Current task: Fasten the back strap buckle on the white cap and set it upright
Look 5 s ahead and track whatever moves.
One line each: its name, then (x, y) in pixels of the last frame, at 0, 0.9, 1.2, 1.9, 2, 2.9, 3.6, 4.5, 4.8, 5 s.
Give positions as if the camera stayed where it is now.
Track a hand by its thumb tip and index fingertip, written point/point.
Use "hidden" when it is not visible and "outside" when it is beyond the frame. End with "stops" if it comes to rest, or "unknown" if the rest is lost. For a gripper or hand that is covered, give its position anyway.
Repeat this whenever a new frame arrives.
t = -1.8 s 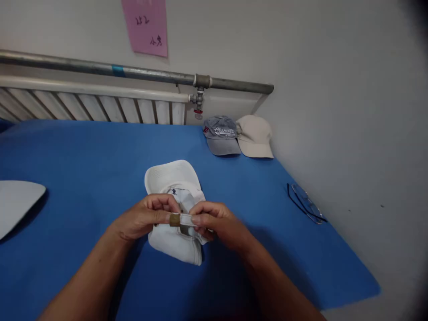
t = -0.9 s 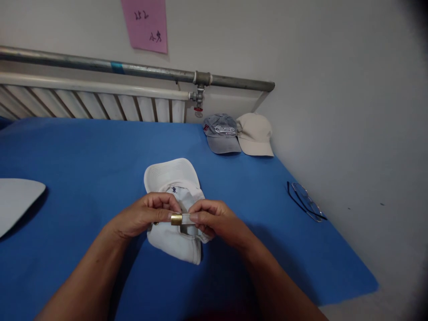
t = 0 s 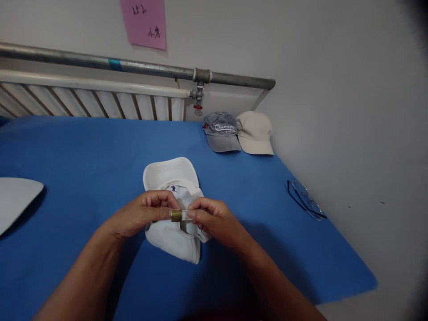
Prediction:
left hand: (179, 213)/(179, 212) (180, 211)/(177, 209) (180, 212)/(178, 208) (179, 223)/(178, 211) (179, 224)/(178, 211) (184, 211)/(178, 209) (179, 211)/(176, 208) stops

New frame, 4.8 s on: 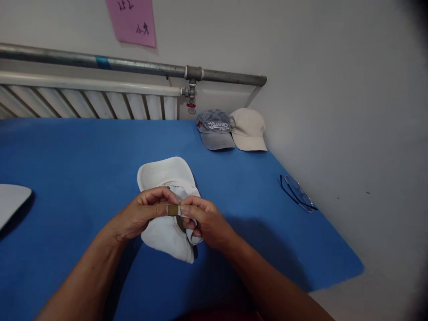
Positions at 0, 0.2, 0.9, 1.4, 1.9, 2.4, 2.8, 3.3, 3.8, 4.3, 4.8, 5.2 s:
left hand: (177, 206)/(175, 203) (175, 207)/(173, 205) (174, 212)/(170, 211) (177, 214)/(179, 204) (178, 211)/(184, 201) (178, 208)/(183, 198) (180, 209)/(186, 199) (182, 213)/(188, 203) (184, 215)/(189, 206) (185, 217)/(191, 209) (186, 218)/(190, 209) (173, 199)/(174, 211)
right hand: (180, 206)/(182, 212) (177, 209)/(182, 215) (178, 208)/(181, 213) (181, 205)/(182, 210) (181, 205)/(185, 211) (186, 210)/(186, 202) (184, 210)/(188, 203) (186, 214)/(192, 204) (187, 215)/(193, 205) (187, 216)/(194, 204) (188, 216)/(192, 204) (186, 219)/(190, 211)

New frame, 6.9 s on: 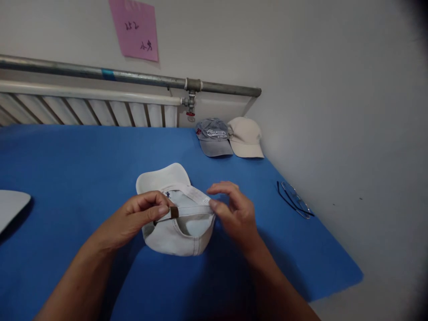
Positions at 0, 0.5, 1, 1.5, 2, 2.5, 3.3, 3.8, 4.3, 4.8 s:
left hand: (167, 205)/(161, 217) (174, 218)/(168, 222) (176, 221)/(166, 229) (176, 221)/(162, 227) (181, 220)/(174, 227) (176, 216)/(162, 227) (178, 217)/(170, 226) (176, 215)/(175, 225) (173, 208)/(173, 214) (180, 225)/(180, 229)
right hand: (213, 199)/(208, 194) (179, 226)/(176, 217) (183, 227)/(179, 223) (183, 228)/(180, 223) (185, 224)/(183, 221) (189, 224)/(183, 220) (179, 229)/(175, 219) (182, 227)/(181, 219) (187, 226)/(183, 220) (180, 233)/(183, 227)

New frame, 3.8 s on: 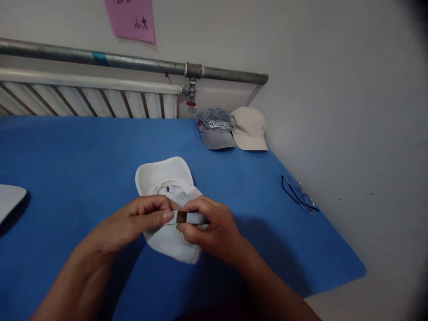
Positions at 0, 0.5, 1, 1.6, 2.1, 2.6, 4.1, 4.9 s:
left hand: (175, 212)/(174, 223) (172, 205)/(172, 211) (180, 223)/(180, 226) (182, 224)/(178, 228) (182, 218)/(177, 227) (169, 223)/(180, 212) (170, 222)/(179, 243) (178, 215)/(180, 198)
right hand: (182, 224)/(181, 216) (187, 223)/(183, 217) (180, 230)/(182, 223) (182, 227)/(192, 232) (184, 223)/(193, 231) (189, 214)/(192, 227) (180, 242)/(178, 243) (184, 219)/(185, 223)

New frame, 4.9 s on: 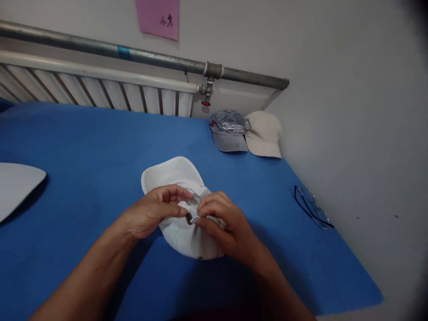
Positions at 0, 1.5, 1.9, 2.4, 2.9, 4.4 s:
left hand: (191, 214)/(193, 198) (192, 212)/(194, 197) (193, 212)/(196, 197) (191, 208)/(191, 194) (192, 210)/(193, 198) (196, 223)/(188, 228)
right hand: (197, 219)/(198, 223) (191, 223)/(192, 225) (194, 217)/(192, 224) (197, 218)/(197, 212) (195, 217)/(193, 215) (212, 216)/(213, 213)

